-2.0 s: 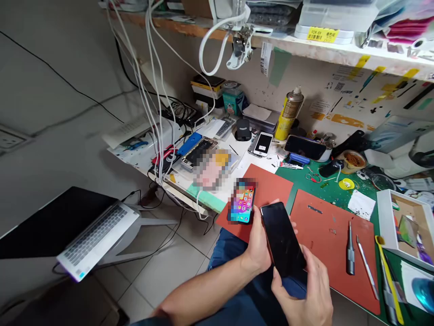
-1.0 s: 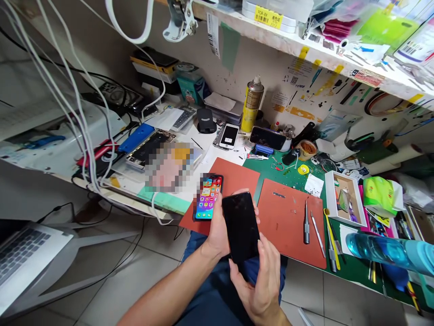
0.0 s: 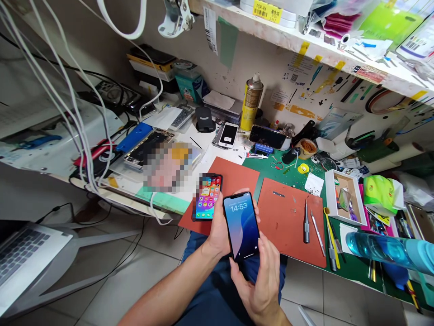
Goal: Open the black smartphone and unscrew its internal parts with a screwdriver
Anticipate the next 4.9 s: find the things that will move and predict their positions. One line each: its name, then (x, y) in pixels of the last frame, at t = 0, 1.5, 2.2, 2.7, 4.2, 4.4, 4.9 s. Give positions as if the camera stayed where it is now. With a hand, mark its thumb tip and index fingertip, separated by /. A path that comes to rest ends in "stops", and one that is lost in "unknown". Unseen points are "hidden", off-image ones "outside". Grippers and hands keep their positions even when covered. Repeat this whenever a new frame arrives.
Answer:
black smartphone: (241, 225) (251, 220) (254, 221) (255, 223) (262, 218) (262, 218) (257, 212)
left hand: (225, 192)/(247, 192) (235, 188)/(248, 184) (236, 190)/(252, 186) (239, 191)/(252, 190) (243, 224)/(257, 196) (244, 223)/(258, 196) (243, 217)/(255, 195)
right hand: (238, 258)/(260, 241) (249, 242)/(267, 233) (250, 248)/(269, 231) (250, 250)/(271, 232) (273, 229)/(269, 207) (273, 229)/(270, 207) (276, 226)/(272, 203)

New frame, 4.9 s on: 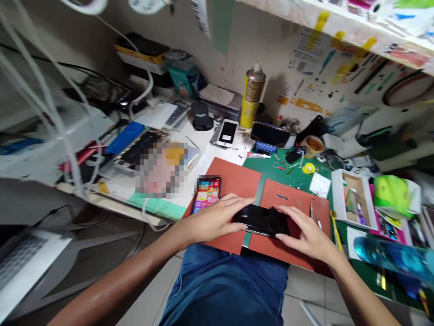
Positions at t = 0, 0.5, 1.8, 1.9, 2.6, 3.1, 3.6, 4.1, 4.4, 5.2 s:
gray precision screwdriver: (311, 211) (311, 211) (311, 211) (311, 211) (311, 211) (311, 211) (311, 211) (311, 211) (317, 221) (360, 224)
small metal bracket plate: (282, 197) (284, 196) (256, 214) (255, 214) hidden hidden hidden hidden hidden hidden
left hand: (246, 227)/(259, 202) (253, 213)/(259, 196) (253, 202)/(259, 190) (253, 203)/(259, 190) (254, 202)/(258, 189) (254, 203)/(259, 188) (252, 203)/(259, 189) (254, 200)/(258, 188) (250, 202)/(254, 186) (251, 204)/(254, 189)
right hand: (282, 235)/(278, 210) (293, 198)/(289, 198) (262, 216)/(257, 216) (261, 215)/(256, 215) (243, 237)/(245, 226) (242, 235)/(243, 224) (243, 236)/(244, 225) (267, 246)/(264, 239) (325, 226)/(322, 224) (367, 233)/(374, 234)

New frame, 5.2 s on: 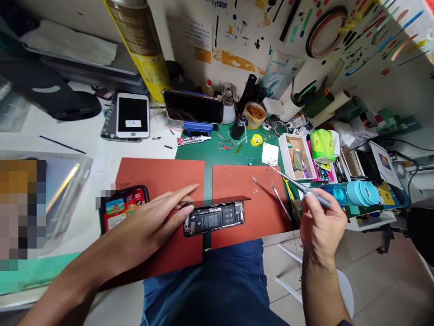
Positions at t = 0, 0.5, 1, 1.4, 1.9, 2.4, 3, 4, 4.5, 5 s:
black smartphone: (214, 217) (212, 218) (209, 221) (209, 224) (206, 226) (207, 226) (208, 226) (210, 225) (201, 224) (198, 223)
gray precision screwdriver: (302, 187) (263, 174) (266, 184) (254, 204) (238, 209) (241, 211) (241, 215) (240, 223) (225, 225) (220, 220)
left hand: (189, 211)/(195, 188) (190, 215)/(200, 203) (181, 222)/(203, 222) (189, 220)/(204, 218) (194, 221)/(203, 221) (195, 218)/(203, 222) (195, 219)/(203, 222) (202, 228)/(205, 222) (178, 219)/(203, 218) (169, 224)/(202, 218)
right hand: (308, 194)/(313, 191) (261, 173)/(274, 166) (270, 180)/(281, 173) (260, 200)/(270, 188) (244, 207)/(258, 196) (245, 210)/(260, 200) (242, 214)/(260, 201) (240, 229)/(257, 211) (224, 230)/(230, 216) (220, 228)/(222, 211)

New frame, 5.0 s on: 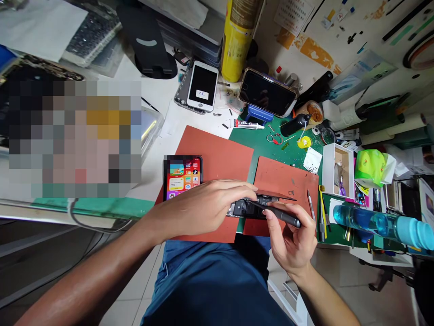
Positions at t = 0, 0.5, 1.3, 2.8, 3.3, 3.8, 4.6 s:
gray precision screwdriver: (273, 211) (273, 210) (264, 211) (259, 207) (343, 238) (312, 185) (320, 211)
left hand: (226, 199)/(255, 203) (224, 197)/(255, 204) (226, 198)/(257, 204) (224, 198)/(255, 203) (230, 200)/(252, 206) (236, 205)/(257, 202) (249, 205)/(253, 208)
right hand: (268, 217)/(288, 205) (268, 214)/(288, 202) (255, 213)/(270, 201) (258, 214)/(260, 204) (338, 229)/(374, 223) (317, 183)/(324, 182) (328, 215)/(342, 203)

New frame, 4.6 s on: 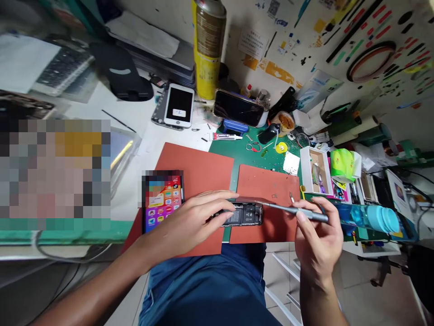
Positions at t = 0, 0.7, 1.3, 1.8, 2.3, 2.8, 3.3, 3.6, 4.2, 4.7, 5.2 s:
gray precision screwdriver: (294, 210) (270, 217) (271, 223) (273, 229) (273, 229) (273, 232) (272, 233) (272, 235) (265, 221) (259, 216) (252, 213)
left hand: (228, 213)/(233, 215) (232, 215)/(232, 220) (232, 215)/(231, 220) (233, 215)/(232, 219) (232, 215)/(230, 220) (234, 215)/(231, 220) (233, 214)/(232, 220) (234, 215)/(232, 220) (214, 210)/(232, 215) (213, 207)/(238, 203) (216, 207)/(235, 201)
right hand: (299, 212)/(312, 200) (273, 211)/(282, 205) (273, 218)/(285, 213) (271, 229)/(287, 224) (272, 228)/(287, 224) (270, 231)/(288, 226) (269, 232)/(287, 228) (267, 233)/(286, 229) (263, 221)/(272, 217) (257, 214)/(265, 210) (250, 218)/(252, 208)

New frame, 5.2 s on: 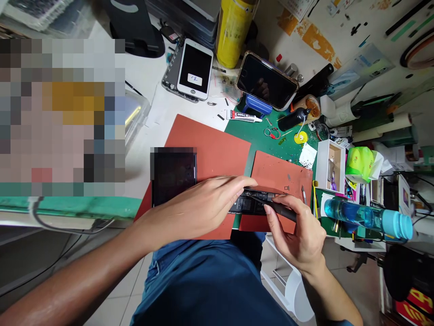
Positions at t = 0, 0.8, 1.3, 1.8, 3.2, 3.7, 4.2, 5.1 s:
gray precision screwdriver: (273, 206) (270, 203) (298, 224) (303, 176) (294, 214) (293, 216) (292, 216) (292, 222)
left hand: (234, 194)/(255, 190) (239, 192)/(252, 188) (228, 194)/(245, 203) (231, 197)/(249, 199) (247, 201)/(245, 208) (248, 200)/(247, 210) (245, 199)/(246, 207) (238, 196)/(248, 203)
right hand: (270, 210)/(276, 200) (269, 207)/(270, 201) (294, 224)/(304, 217) (308, 175)/(313, 173) (298, 215)/(309, 207) (295, 216)/(306, 209) (293, 221)/(306, 210) (289, 226)/(307, 217)

